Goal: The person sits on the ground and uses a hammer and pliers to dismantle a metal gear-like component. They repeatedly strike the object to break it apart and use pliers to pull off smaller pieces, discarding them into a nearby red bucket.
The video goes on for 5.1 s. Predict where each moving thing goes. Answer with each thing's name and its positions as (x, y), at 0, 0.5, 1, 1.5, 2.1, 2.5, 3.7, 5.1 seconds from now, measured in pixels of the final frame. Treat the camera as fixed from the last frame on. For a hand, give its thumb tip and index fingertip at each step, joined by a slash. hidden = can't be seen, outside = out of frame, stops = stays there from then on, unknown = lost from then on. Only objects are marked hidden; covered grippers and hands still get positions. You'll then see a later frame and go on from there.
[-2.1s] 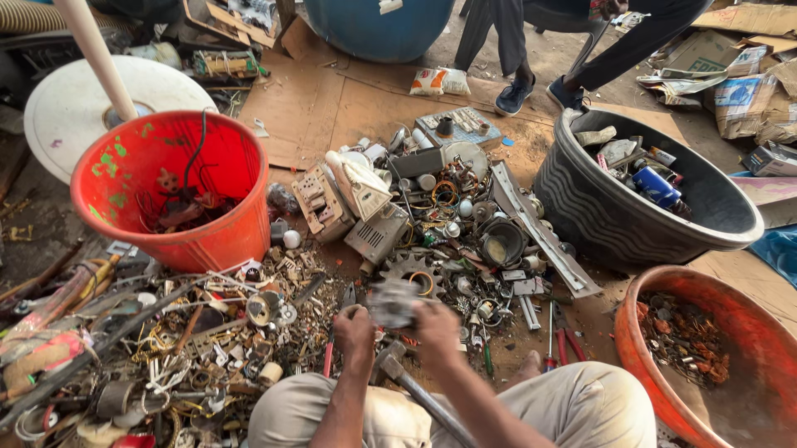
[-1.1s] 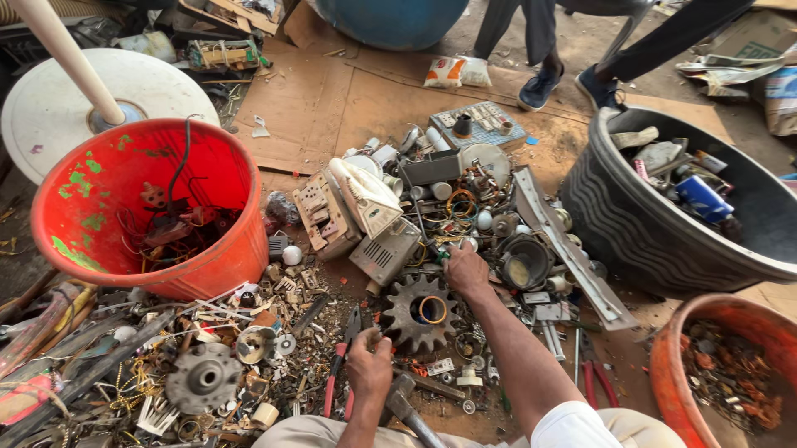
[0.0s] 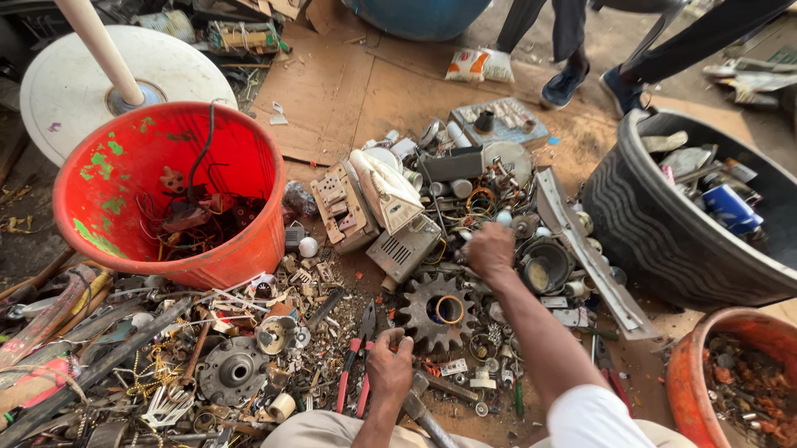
shiny round metal cup: (466, 251) (457, 361) (388, 363) (423, 334) (439, 318) (439, 319) (439, 319) (404, 335)
steel hammer with metal handle: (427, 421) (427, 421) (427, 421) (425, 414) (419, 423) (481, 359) (486, 309) (469, 399)
brass ring: (450, 309) (450, 309) (475, 306) (504, 327) stops
left hand: (407, 338)/(402, 332) (436, 351)/(444, 352) (373, 349)/(377, 339) (410, 320)/(412, 306) (431, 301)/(424, 294) (400, 309)/(390, 298) (372, 329)/(365, 324) (380, 331)/(388, 328)
right hand: (474, 239)/(479, 246) (482, 345)/(470, 348) (474, 321)/(469, 321) outside/(425, 431) outside/(434, 447) (482, 401)/(489, 375) (489, 343)/(486, 351) (456, 410)/(464, 418)

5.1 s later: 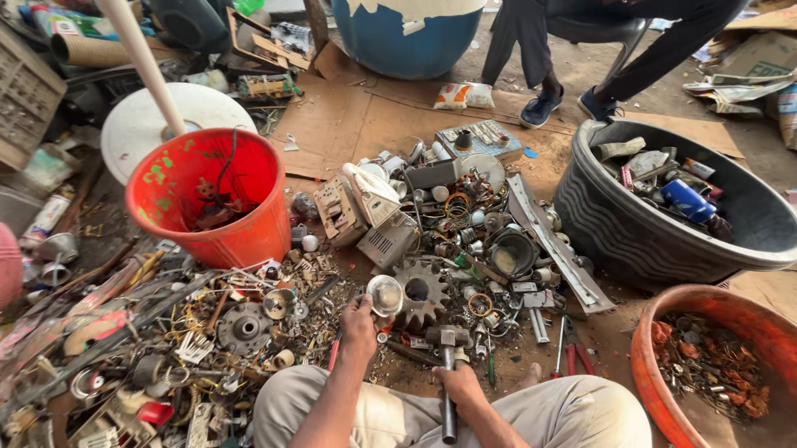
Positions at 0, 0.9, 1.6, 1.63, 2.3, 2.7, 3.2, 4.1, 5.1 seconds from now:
shiny round metal cup: (385, 296) (427, 330) (407, 277) (410, 274) (416, 276) stops
steel hammer with metal handle: (448, 362) (452, 411) (445, 355) (445, 354) (451, 349) (458, 334) (468, 304) (521, 307) (446, 286)
left hand: (367, 295)/(373, 293) (425, 348)/(425, 337) (403, 288)/(401, 287) (405, 289)/(402, 287) (409, 296)/(411, 284) (410, 298)/(412, 288) (381, 290)/(385, 276) (357, 293)/(352, 284) (361, 296)/(359, 288)
right hand: (436, 369)/(443, 377) (424, 351)/(434, 318) (434, 367)/(451, 346) (434, 368)/(451, 348) (442, 365)/(445, 372) (443, 358)/(448, 362) (458, 334)/(462, 322) (462, 306)/(459, 305) (449, 313)/(448, 329)

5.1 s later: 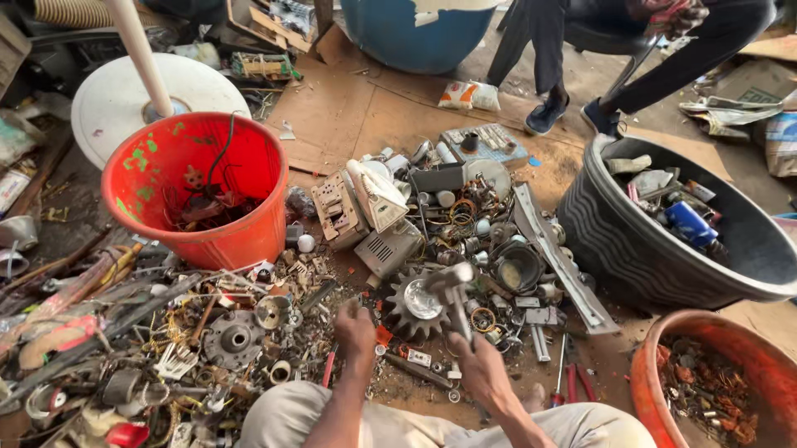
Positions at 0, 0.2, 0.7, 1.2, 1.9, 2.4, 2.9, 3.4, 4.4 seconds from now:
shiny round metal cup: (421, 299) (421, 299) (421, 299) (403, 296) (384, 324) (392, 321) (402, 317) stops
steel hammer with metal handle: (457, 309) (605, 293) (458, 318) (453, 389) (439, 388) (439, 387) (450, 373) (444, 341) (458, 339)
left hand: (360, 311)/(358, 302) (366, 306)/(361, 296) (395, 309)/(386, 298) (394, 294)/(394, 294) (380, 319)/(372, 312) (391, 307)/(380, 304) (411, 331)/(407, 327) (408, 331)/(408, 329) (406, 335)/(403, 335)
right hand: (459, 338)/(456, 353) (527, 327)/(509, 324) (463, 342)/(462, 361) (443, 409)/(447, 419) (439, 397)/(435, 409) (440, 397)/(435, 408) (444, 401)/(448, 390) (446, 372)/(460, 341) (455, 366)/(472, 336)

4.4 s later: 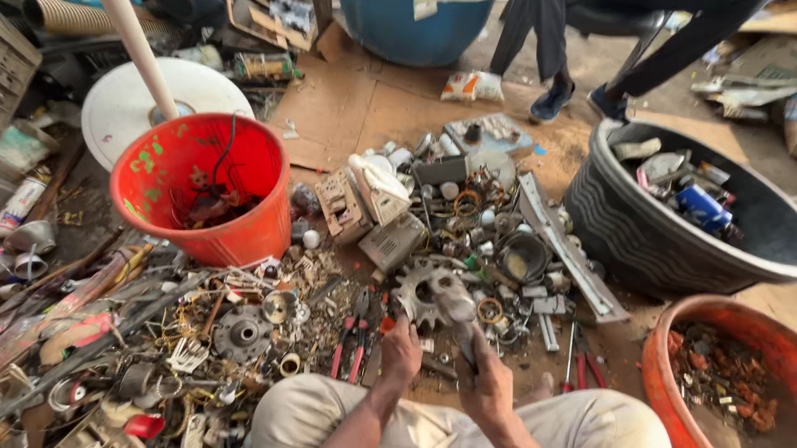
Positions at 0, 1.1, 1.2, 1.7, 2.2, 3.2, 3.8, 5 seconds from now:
shiny round metal cup: (406, 306) (388, 304) (394, 307) (423, 338) (436, 356) (436, 344) (435, 343) (433, 288)
steel hammer with metal handle: (462, 326) (460, 366) (450, 378) (442, 412) (442, 412) (442, 412) (442, 412) (439, 386)
left hand: (412, 324)/(410, 325) (383, 314)/(387, 302) (383, 310)/(388, 297) (403, 328)/(411, 321) (419, 344)/(423, 346) (448, 380)/(439, 335) (428, 338)/(413, 315) (420, 295)/(407, 289)
right hand: (460, 352)/(476, 323) (456, 390)/(458, 384) (447, 405)/(451, 403) (443, 373)/(451, 342) (451, 361)/(438, 347) (453, 357)/(443, 336) (452, 346)/(443, 338) (431, 382)/(435, 370)

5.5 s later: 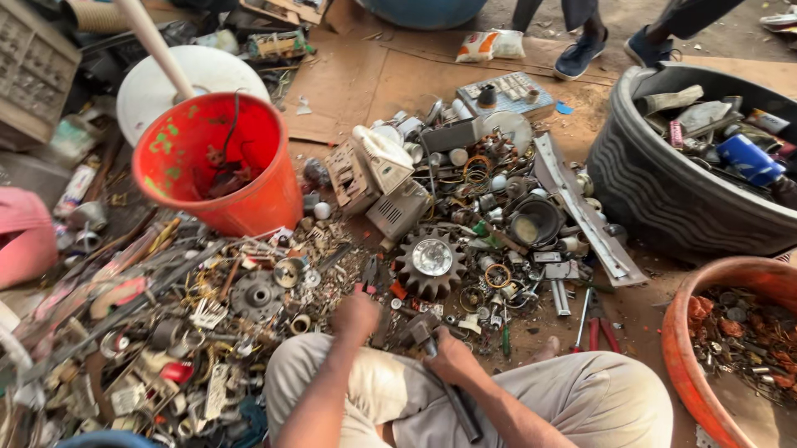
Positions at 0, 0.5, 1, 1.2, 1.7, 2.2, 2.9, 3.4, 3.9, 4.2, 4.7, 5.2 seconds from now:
steel hammer with metal handle: (433, 352) (443, 364) (545, 326) (543, 331) (516, 325) (540, 283) (487, 258) (485, 254) (505, 257) (587, 256) (584, 278) (547, 259)
rusty steel punch rod: hidden hidden hidden (459, 322) (414, 227) (440, 242) (445, 251) (439, 246) (426, 230) (444, 238) (442, 242) (438, 237)
left hand: (370, 304)/(362, 296) (382, 291)/(381, 294) (454, 340)/(457, 336) (445, 320)/(454, 316) (433, 213)/(430, 230) (458, 235)/(452, 246) (455, 247)/(457, 243) (457, 234)/(448, 247) (443, 221)/(436, 232) (459, 230)/(450, 240) (459, 235)/(451, 241) (454, 232)/(446, 235)
right hand: (428, 359)/(440, 336) (439, 374)/(445, 362) (540, 317)/(541, 309) (541, 321)/(530, 331) (514, 320)/(507, 332) (519, 316)/(524, 301) (489, 291)/(498, 296) (488, 279)/(498, 285) (495, 278)/(498, 294) (528, 270)/(531, 266) (518, 275)/(523, 265) (499, 280)/(499, 286)

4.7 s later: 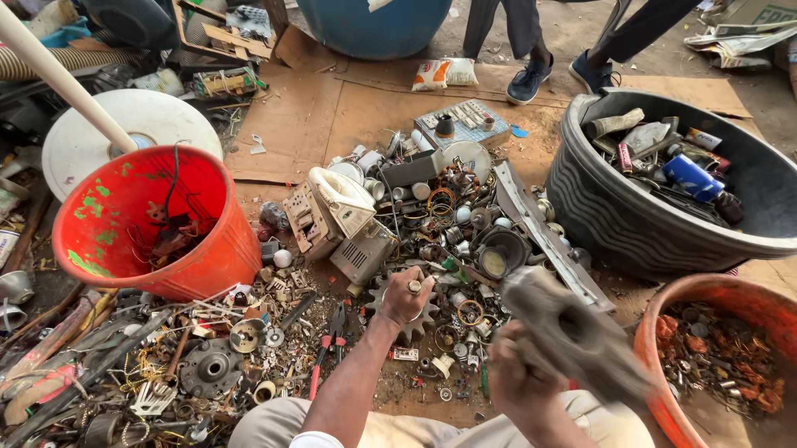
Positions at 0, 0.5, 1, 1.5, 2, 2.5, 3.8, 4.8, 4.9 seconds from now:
shiny round metal cup: (412, 304) (412, 304) (403, 295) (366, 317) (349, 343) (393, 419) (433, 392) (368, 315) (368, 316)
steel hammer with metal handle: (563, 343) (523, 314) (456, 311) (443, 327) (402, 413) outside outside (404, 416) (410, 415)
rusty steel punch rod: (413, 289) (408, 283) (383, 268) (339, 321) (318, 353) (353, 407) (349, 337) hidden hidden
left hand: (431, 280)/(422, 286) (424, 277)/(417, 281) (369, 248)/(368, 258) (295, 310)/(306, 319) (272, 343)/(289, 357) (289, 380)/(312, 399) (368, 345)/(348, 334) (374, 328)/(373, 322) (373, 326)/(372, 325)
right hand: (493, 338)/(498, 324) (475, 335)/(475, 341) (452, 330)/(458, 350) (435, 348)/(444, 362) (401, 426)/(410, 432) outside/(405, 379) (433, 408)/(437, 372) (398, 427)/(408, 423) (409, 431)/(411, 428)

